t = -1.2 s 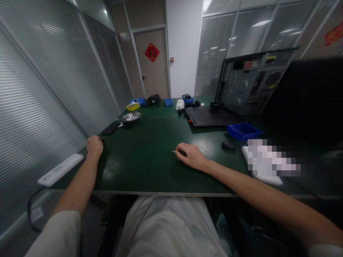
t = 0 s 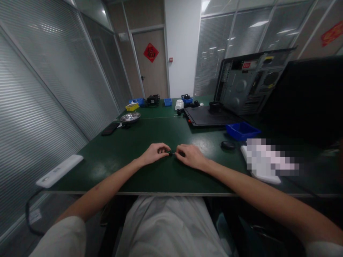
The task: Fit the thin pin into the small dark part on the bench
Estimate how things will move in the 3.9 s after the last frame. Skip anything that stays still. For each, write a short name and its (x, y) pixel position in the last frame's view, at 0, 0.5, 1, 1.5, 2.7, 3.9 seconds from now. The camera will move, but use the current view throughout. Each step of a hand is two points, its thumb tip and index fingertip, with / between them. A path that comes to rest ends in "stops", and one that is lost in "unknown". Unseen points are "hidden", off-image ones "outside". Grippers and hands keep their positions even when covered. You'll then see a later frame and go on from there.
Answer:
small dark part: (170, 154) (171, 154) (172, 156) (173, 156) (168, 153) (97, 145)
left hand: (169, 155)/(170, 151) (169, 155)/(171, 153) (171, 158)/(173, 156) (171, 155)/(174, 156) (165, 154)/(169, 152) (97, 143)/(97, 141)

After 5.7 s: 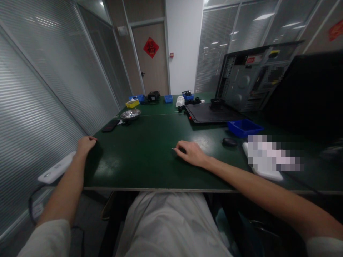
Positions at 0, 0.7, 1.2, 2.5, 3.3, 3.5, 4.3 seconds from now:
small dark part: (101, 140) (112, 138) (174, 149) (174, 152) (173, 152) (171, 151) (105, 139)

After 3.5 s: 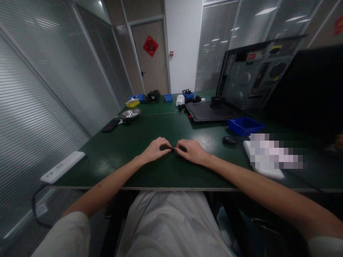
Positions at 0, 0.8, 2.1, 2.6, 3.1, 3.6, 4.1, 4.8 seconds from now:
small dark part: (170, 150) (105, 139) (99, 140) (98, 139) (125, 140) (156, 141) (171, 150) (172, 151)
left hand: (171, 151)/(173, 149) (104, 140)/(103, 138) (99, 140)/(100, 138) (99, 139)/(99, 141) unknown

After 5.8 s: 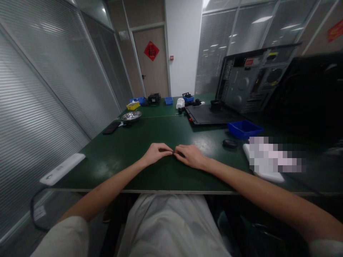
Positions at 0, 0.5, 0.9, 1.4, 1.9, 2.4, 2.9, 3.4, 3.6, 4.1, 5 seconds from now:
small dark part: (174, 153) (171, 154) (171, 153) (133, 137) (101, 141) (98, 142) (99, 142) (98, 142) (99, 142) (99, 143) (172, 152)
left hand: (172, 153)/(173, 152) (168, 150)/(173, 149) (172, 154)/(172, 152) (133, 139)/(134, 137) (102, 142)/(100, 140) (99, 142)/(97, 140) (99, 142)/(99, 141) (98, 142)/(97, 141) (98, 141)/(96, 142) (99, 141)/(96, 142) (171, 153)/(172, 151)

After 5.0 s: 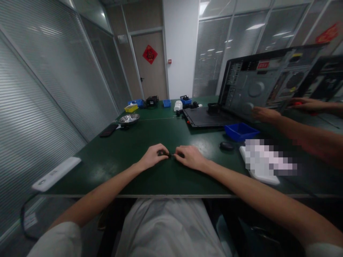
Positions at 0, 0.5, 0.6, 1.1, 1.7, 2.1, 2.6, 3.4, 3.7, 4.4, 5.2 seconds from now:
small dark part: (170, 156) (169, 156) (170, 156) (169, 156) (171, 158) (169, 156) (171, 158) (103, 143) (97, 144) stops
left hand: (169, 157)/(169, 154) (168, 157)/(170, 156) (168, 157)/(170, 155) (167, 157)/(169, 155) (170, 160)/(172, 158) (168, 155)/(170, 153) (169, 161)/(172, 157) (104, 143)/(104, 141) (97, 145)/(97, 143) stops

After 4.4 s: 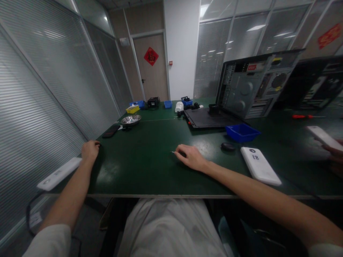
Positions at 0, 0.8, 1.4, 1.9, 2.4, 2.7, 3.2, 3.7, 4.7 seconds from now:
small dark part: (99, 145) (99, 145) (99, 145) (110, 143) (171, 155) stops
left hand: (100, 145)/(99, 143) (100, 146)/(99, 144) (99, 145)/(99, 145) (109, 144)/(109, 143) (170, 157)/(170, 156) (169, 157)/(171, 153) (170, 157)/(172, 154) (171, 160)/(172, 157) (169, 156)/(173, 155)

